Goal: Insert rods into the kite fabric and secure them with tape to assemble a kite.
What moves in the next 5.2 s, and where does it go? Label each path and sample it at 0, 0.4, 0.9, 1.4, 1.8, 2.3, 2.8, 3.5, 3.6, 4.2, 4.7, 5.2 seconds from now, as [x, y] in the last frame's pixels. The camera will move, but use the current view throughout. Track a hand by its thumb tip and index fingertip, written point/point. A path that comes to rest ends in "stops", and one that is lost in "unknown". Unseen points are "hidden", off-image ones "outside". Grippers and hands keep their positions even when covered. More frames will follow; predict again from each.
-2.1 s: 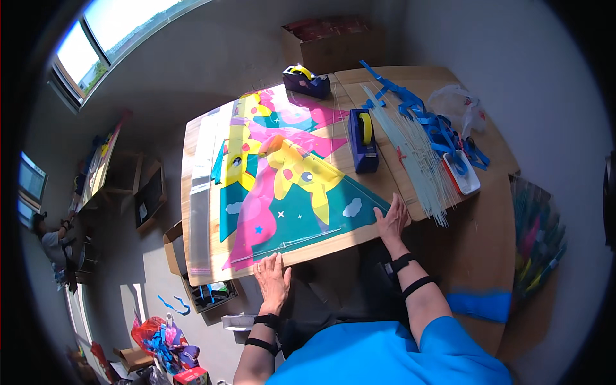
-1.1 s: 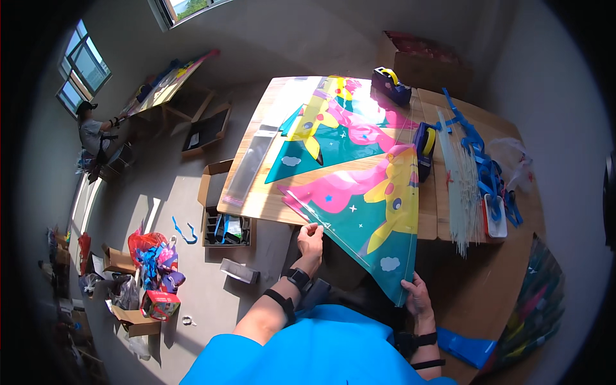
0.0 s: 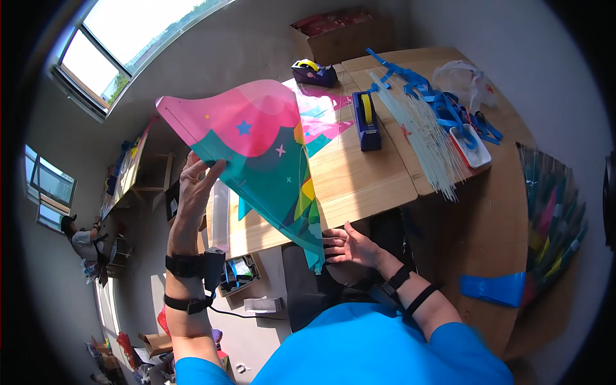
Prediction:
pink and teal Pikachu kite fabric: [265, 164] [210, 161] [298, 154] [264, 167] [172, 179] [231, 152] [287, 182] [254, 175] [259, 177] [282, 187] [282, 181] [286, 184]
left hand: [221, 162]/[227, 157] [159, 138]/[176, 115] [224, 155]/[235, 150] [212, 124]/[220, 127] [121, 172]/[131, 165] [133, 152]/[144, 153] [208, 134]/[214, 140] [195, 149]/[197, 155] [191, 154]/[194, 159] [191, 157]/[191, 162] [286, 216]/[277, 193] [316, 248]/[307, 223]
right hand: [349, 220]/[326, 232] [329, 195]/[323, 199] [345, 167]/[333, 157] [350, 190]/[368, 172] [277, 133]/[296, 82] [305, 118]/[294, 128] [379, 157]/[367, 159] [291, 227]/[296, 219] [307, 221]/[310, 216] [383, 181]/[380, 173] [333, 202]/[335, 192] [350, 117]/[356, 118]

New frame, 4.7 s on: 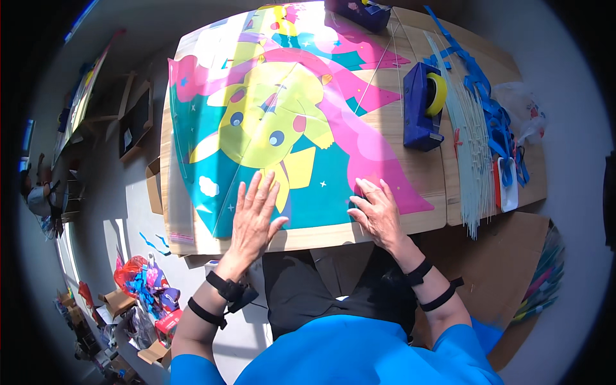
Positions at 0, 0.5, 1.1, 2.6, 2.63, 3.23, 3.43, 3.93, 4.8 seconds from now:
thin white rod with connector: [397, 69] [396, 58] [389, 67] [320, 219] [320, 219] [342, 224] [345, 220] [349, 218] [352, 220]
left hand: [279, 213]/[270, 177] [309, 251]/[304, 218] [309, 248]/[303, 216] [306, 229]/[305, 212] [311, 228]/[312, 211] [341, 222]/[337, 213] [342, 218]/[340, 210] [347, 220]/[346, 211] [346, 219]/[348, 208]
right hand: [351, 206]/[355, 190] [394, 81]/[399, 84] [389, 85]/[393, 90] [388, 214]/[382, 207] [389, 214]/[382, 207] [399, 211]/[395, 206] [400, 211]/[397, 206] [401, 211]/[399, 207] [385, 212]/[388, 209]

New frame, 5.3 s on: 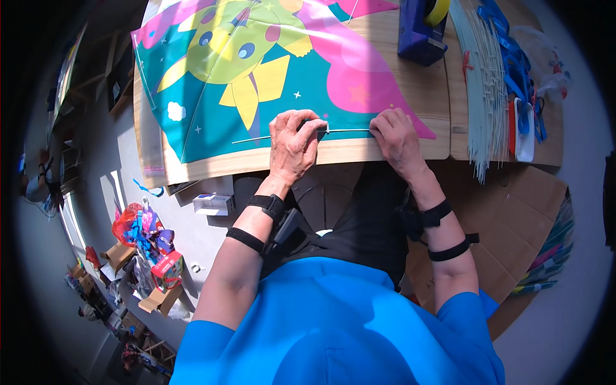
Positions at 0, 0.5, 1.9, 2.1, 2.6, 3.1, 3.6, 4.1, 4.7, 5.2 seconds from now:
left hand: [315, 136]/[323, 124] [325, 137]/[323, 126] [329, 140]/[325, 127] [329, 137]/[326, 128] [329, 135]/[327, 127] [325, 139]/[323, 126] [326, 138]/[322, 127] [326, 140]/[322, 125] [335, 145]/[318, 109] [313, 174]/[301, 145]
right hand: [375, 129]/[377, 127] [372, 131]/[376, 127] [382, 132]/[383, 128] [384, 131]/[384, 128] [386, 130]/[386, 128] [380, 133]/[382, 128] [380, 131]/[381, 129] [379, 133]/[381, 128] [376, 140]/[387, 128] [481, 146]/[481, 147]

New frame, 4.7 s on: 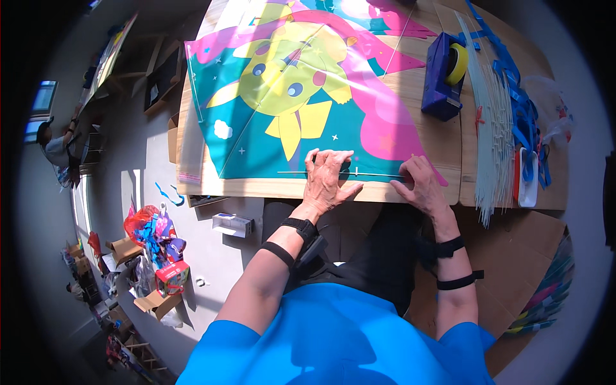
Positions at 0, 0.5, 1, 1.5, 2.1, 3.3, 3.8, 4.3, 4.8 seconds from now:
thin white rod: hidden hidden [483, 131] [448, 194] [429, 190] [419, 172] [424, 189] [434, 188] [420, 124]
strip of clear tape: hidden hidden hidden hidden hidden hidden [452, 153] [422, 249] [438, 227]
left hand: [362, 184]/[353, 151] [342, 207]/[336, 180] [321, 238]/[324, 227] [413, 243]/[412, 231] [414, 238]/[414, 238] [397, 237]/[397, 233] [408, 234]/[408, 230] [420, 233]/[420, 230] [405, 175]/[402, 177]
right hand: [398, 183]/[408, 174] [488, 193]/[489, 193] [497, 173]/[495, 173] [429, 242]/[427, 242] [408, 253]/[406, 253] [446, 91]/[446, 97] [444, 183]/[442, 185] [407, 288]/[414, 281] [423, 290]/[424, 286]

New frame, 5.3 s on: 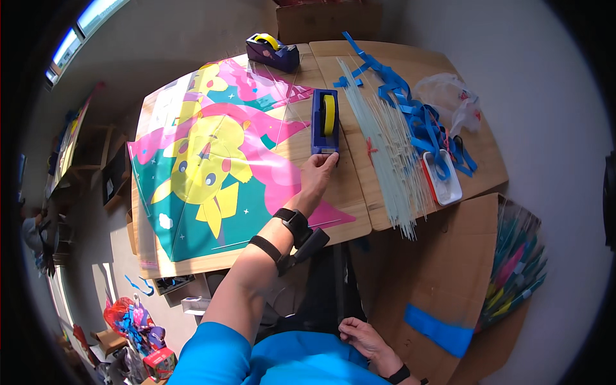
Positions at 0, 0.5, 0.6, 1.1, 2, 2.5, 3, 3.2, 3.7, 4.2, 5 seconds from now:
strip of clear tape: [338, 245] [329, 254] [328, 256] [268, 290] [280, 294] [277, 285] [295, 293] [294, 294] [286, 305] [292, 301] [288, 305]
left hand: [335, 156]/[331, 159] [312, 156]/[310, 158] [280, 156]/[276, 156] [182, 283]/[186, 283] [210, 301]/[206, 292] [205, 296]/[195, 287] [228, 301]/[226, 295] [228, 300]/[221, 293] [219, 302]/[208, 297] [226, 302]/[230, 305] [221, 308]/[219, 310]
right hand: [342, 326]/[340, 324] [342, 326]/[341, 324] [359, 320]/[359, 316] [356, 282]/[357, 278] [376, 274]/[378, 269] [368, 259]/[369, 257] [382, 277]/[381, 274] [383, 279]/[384, 275] [377, 292]/[377, 288] [381, 289]/[381, 285] [382, 290]/[383, 285]

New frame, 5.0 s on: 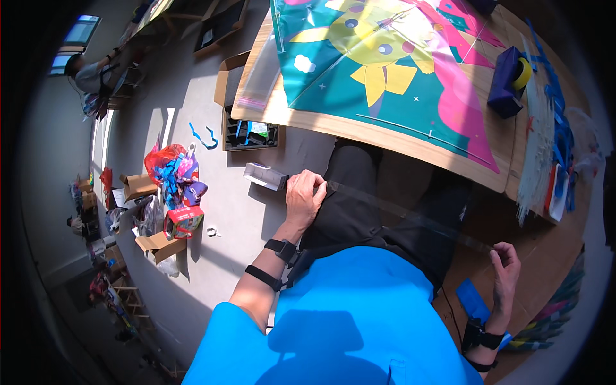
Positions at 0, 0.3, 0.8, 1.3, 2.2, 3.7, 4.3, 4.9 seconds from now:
strip of clear tape: [412, 216] [412, 190] [426, 142] [422, 143] stops
left hand: [324, 184]/[320, 185] [312, 154]/[309, 157] [329, 105]/[324, 112] [331, 106]/[327, 113] [339, 112]/[334, 116] [333, 110]/[327, 115] [341, 111]/[336, 116] [341, 113]/[335, 116]
right hand: [493, 251]/[495, 248] [501, 229]/[506, 222] [500, 170]/[507, 170] [492, 168]/[500, 168] [495, 172]/[501, 169] [490, 168]/[498, 167] [495, 172]/[502, 170] [494, 171]/[502, 170]

